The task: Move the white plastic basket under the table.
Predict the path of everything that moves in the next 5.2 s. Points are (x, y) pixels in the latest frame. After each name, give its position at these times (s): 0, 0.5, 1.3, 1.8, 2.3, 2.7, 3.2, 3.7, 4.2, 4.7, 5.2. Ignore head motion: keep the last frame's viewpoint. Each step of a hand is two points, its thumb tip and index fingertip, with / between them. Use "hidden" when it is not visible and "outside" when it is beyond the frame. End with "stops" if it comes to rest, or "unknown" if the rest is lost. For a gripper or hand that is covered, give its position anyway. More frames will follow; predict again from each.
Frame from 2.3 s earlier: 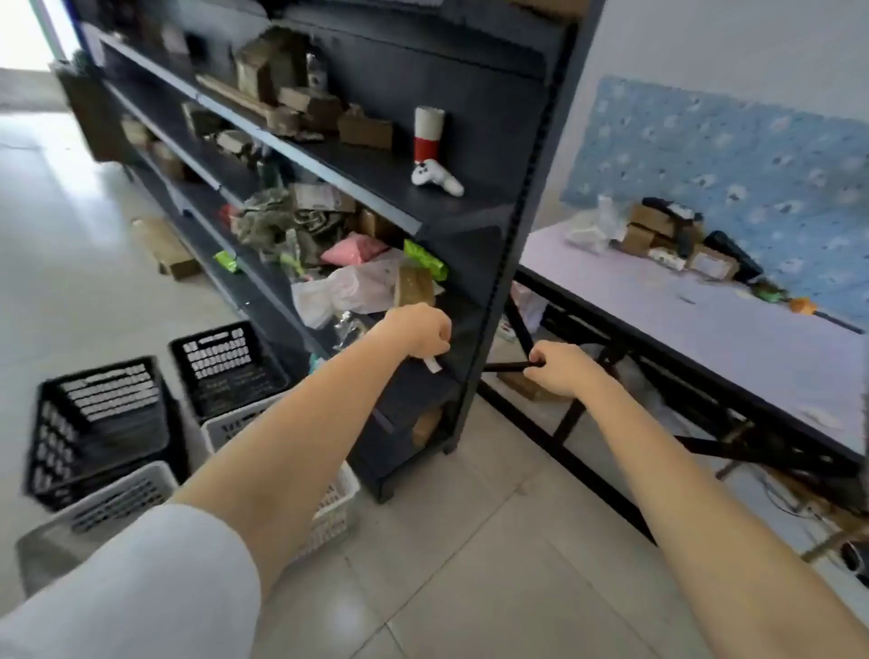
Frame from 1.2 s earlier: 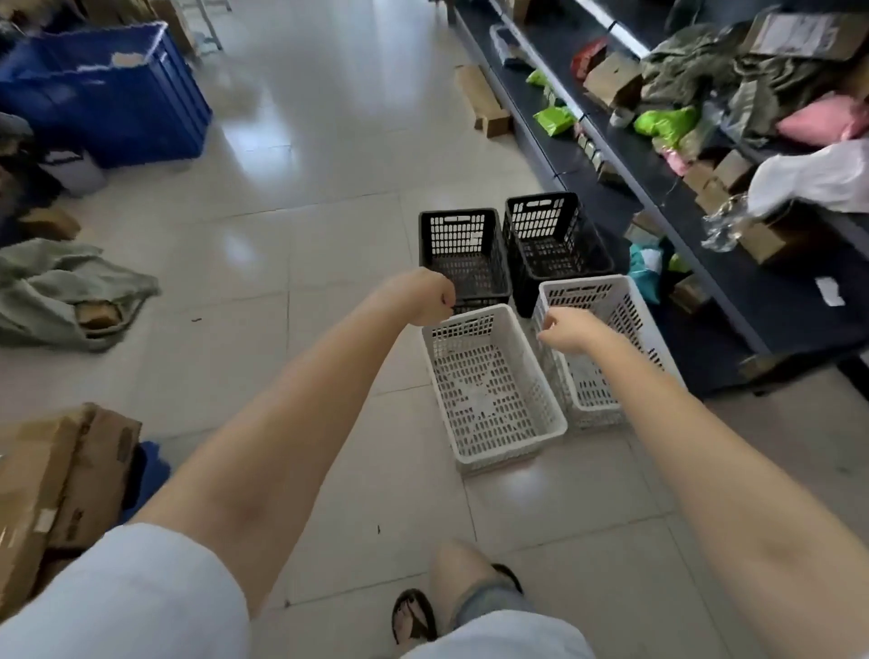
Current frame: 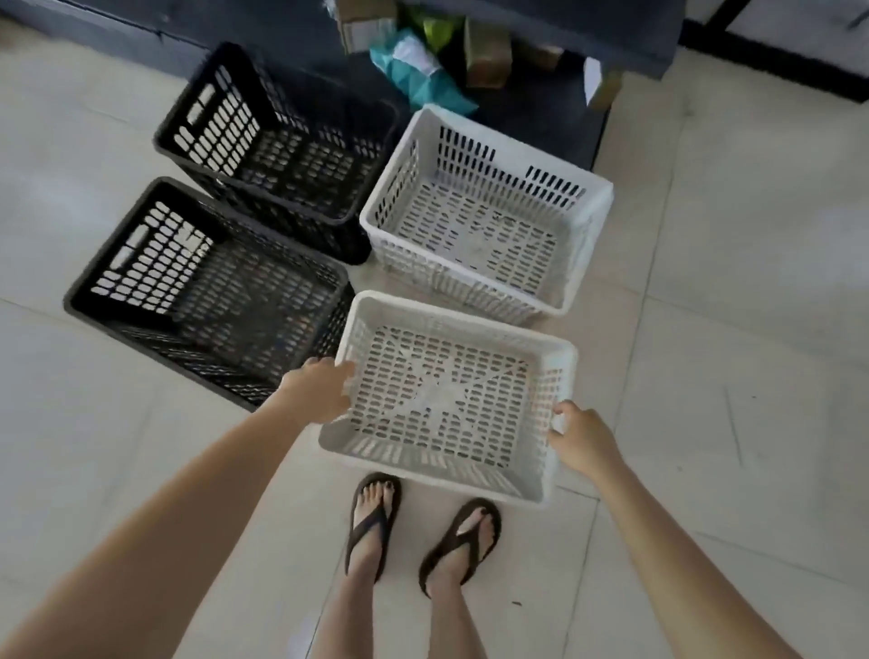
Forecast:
white plastic basket: (445, 394) (444, 394) (638, 451) (841, 288) (809, 160) (767, 149) (725, 165) (728, 153) stops
left hand: (347, 397)/(349, 367) (344, 386)/(343, 368) (561, 358)/(564, 350) (832, 128)/(825, 123) (853, 5)/outside (798, 20)/(792, 18) (760, 51)/(753, 48) (810, 28)/(791, 30) (842, 49)/(820, 61) (640, 258)/(622, 250) (488, 249)/(476, 236)
right hand: (544, 429)/(553, 410) (546, 442)/(552, 419) outside/(865, 491) outside outside outside outside outside outside (715, 211)/(699, 206) (622, 227)/(613, 222)

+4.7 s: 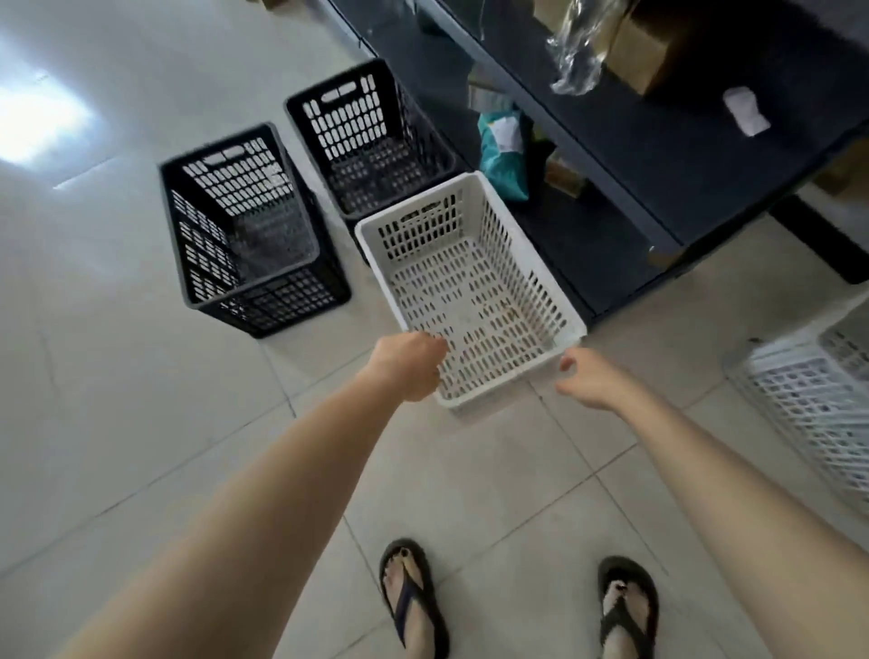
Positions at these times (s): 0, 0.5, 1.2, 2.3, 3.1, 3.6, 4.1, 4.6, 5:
white plastic basket: (468, 289) (468, 289) (459, 273) (439, 345) (851, 511) outside outside outside outside
left hand: (431, 364)/(438, 352) (338, 275)/(350, 263) (383, 196)/(402, 192) (413, 233)/(420, 230) (771, 264)/(788, 271) outside outside outside outside
right hand: (559, 383)/(564, 372) (481, 341)/(491, 336) (485, 328)/(509, 328) (484, 471)/(502, 459) outside outside outside outside outside

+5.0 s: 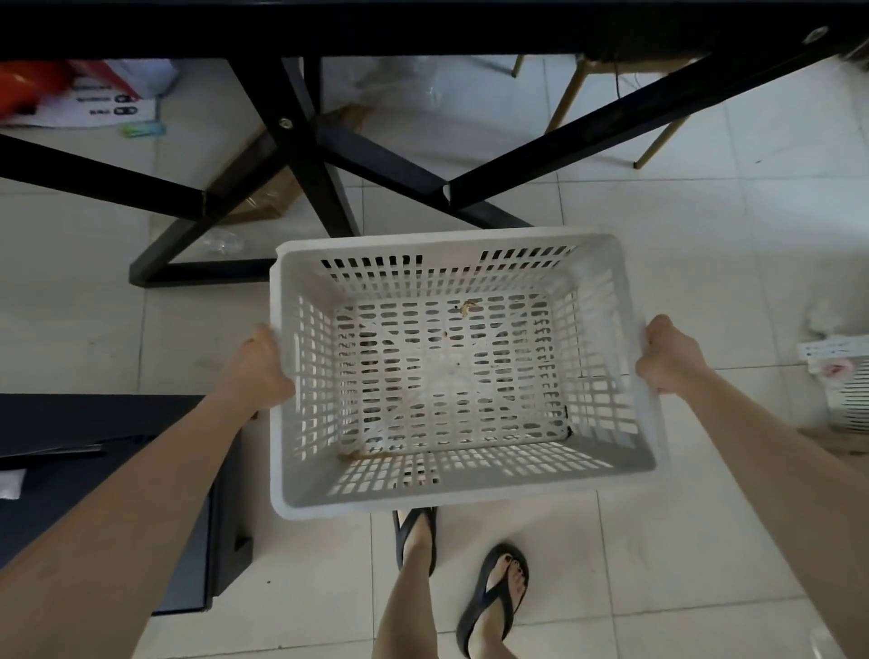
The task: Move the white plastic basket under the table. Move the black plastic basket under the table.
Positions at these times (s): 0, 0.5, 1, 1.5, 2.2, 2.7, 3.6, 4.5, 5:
white plastic basket: (459, 371) (465, 349) stops
left hand: (282, 387)/(270, 347) (238, 371)/(241, 374) unknown
right hand: (655, 362)/(655, 346) (587, 330)/(572, 300) unknown

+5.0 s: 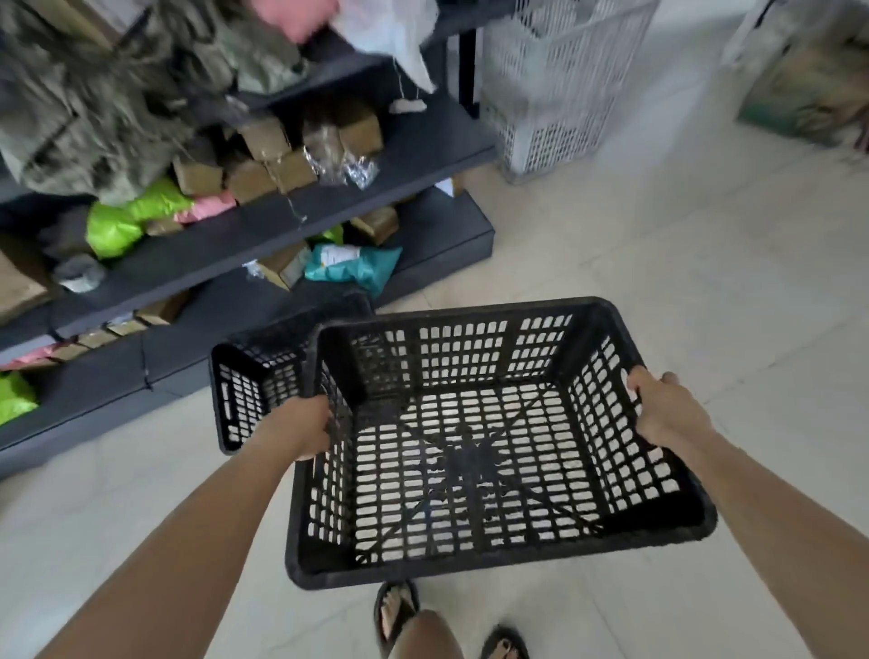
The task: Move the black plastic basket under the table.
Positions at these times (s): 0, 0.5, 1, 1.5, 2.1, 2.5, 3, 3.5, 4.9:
black plastic basket: (482, 446) (669, 207) outside outside outside outside outside outside outside
left hand: (321, 434)/(319, 422) (515, 130)/(504, 141) outside outside outside outside outside outside outside
right hand: (655, 411)/(633, 382) outside/(865, 115) outside outside outside outside outside outside outside

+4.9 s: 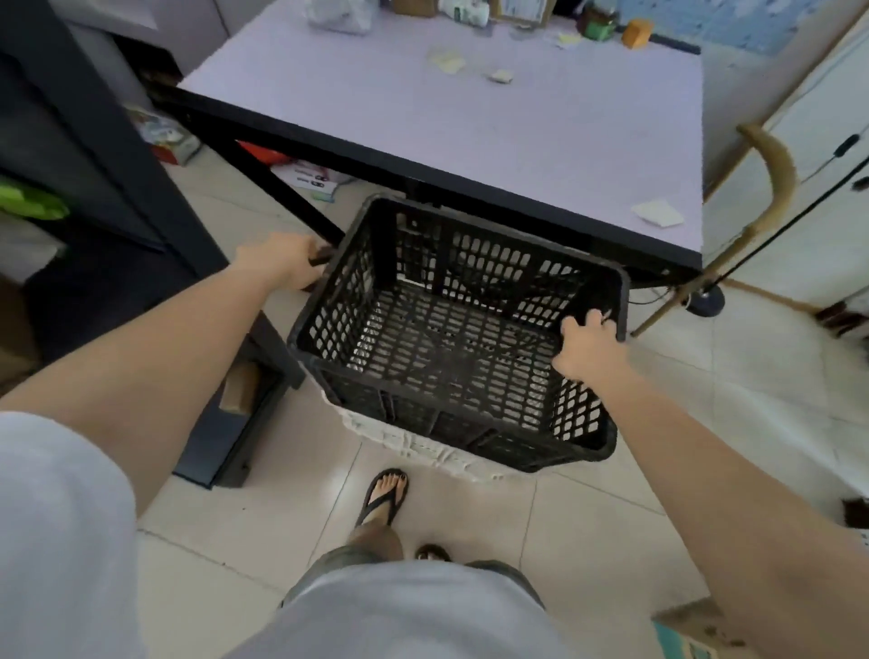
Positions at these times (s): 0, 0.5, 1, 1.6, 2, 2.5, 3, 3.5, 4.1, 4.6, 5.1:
left hand: (319, 272)/(310, 255) outside outside outside outside outside outside outside outside outside outside
right hand: (558, 360)/(569, 327) (232, 404)/(228, 386) outside outside outside outside outside outside outside outside outside

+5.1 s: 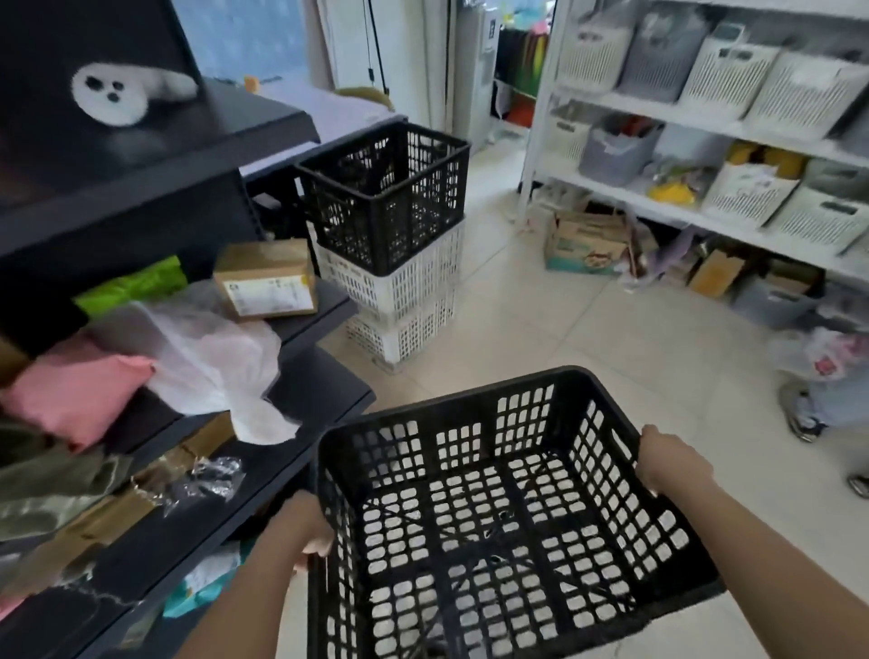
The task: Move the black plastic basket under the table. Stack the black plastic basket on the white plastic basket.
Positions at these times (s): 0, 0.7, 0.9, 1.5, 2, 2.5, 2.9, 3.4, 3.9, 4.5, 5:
black plastic basket: (496, 530) (525, 303) (505, 243) (416, 138) (368, 132) (352, 156) stops
left hand: (314, 554)/(315, 540) (415, 245)/(416, 252) (418, 167)/(416, 170) (348, 51)/(350, 45) (318, 56)/(323, 52) (301, 75)/(298, 78) (306, 71)/(305, 73) (316, 147)/(307, 148) (397, 180)/(363, 183) (404, 185)/(364, 182) (407, 253)/(381, 262)
right hand: (654, 460)/(652, 444) (653, 195)/(653, 198) (634, 115)/(634, 115) (509, 11)/(522, 6) (452, 22)/(459, 16) (442, 33)/(445, 31) (440, 33)/(447, 32) (476, 85)/(472, 85) (459, 127)/(459, 118) (461, 131)/(461, 120) (455, 202)/(458, 199)

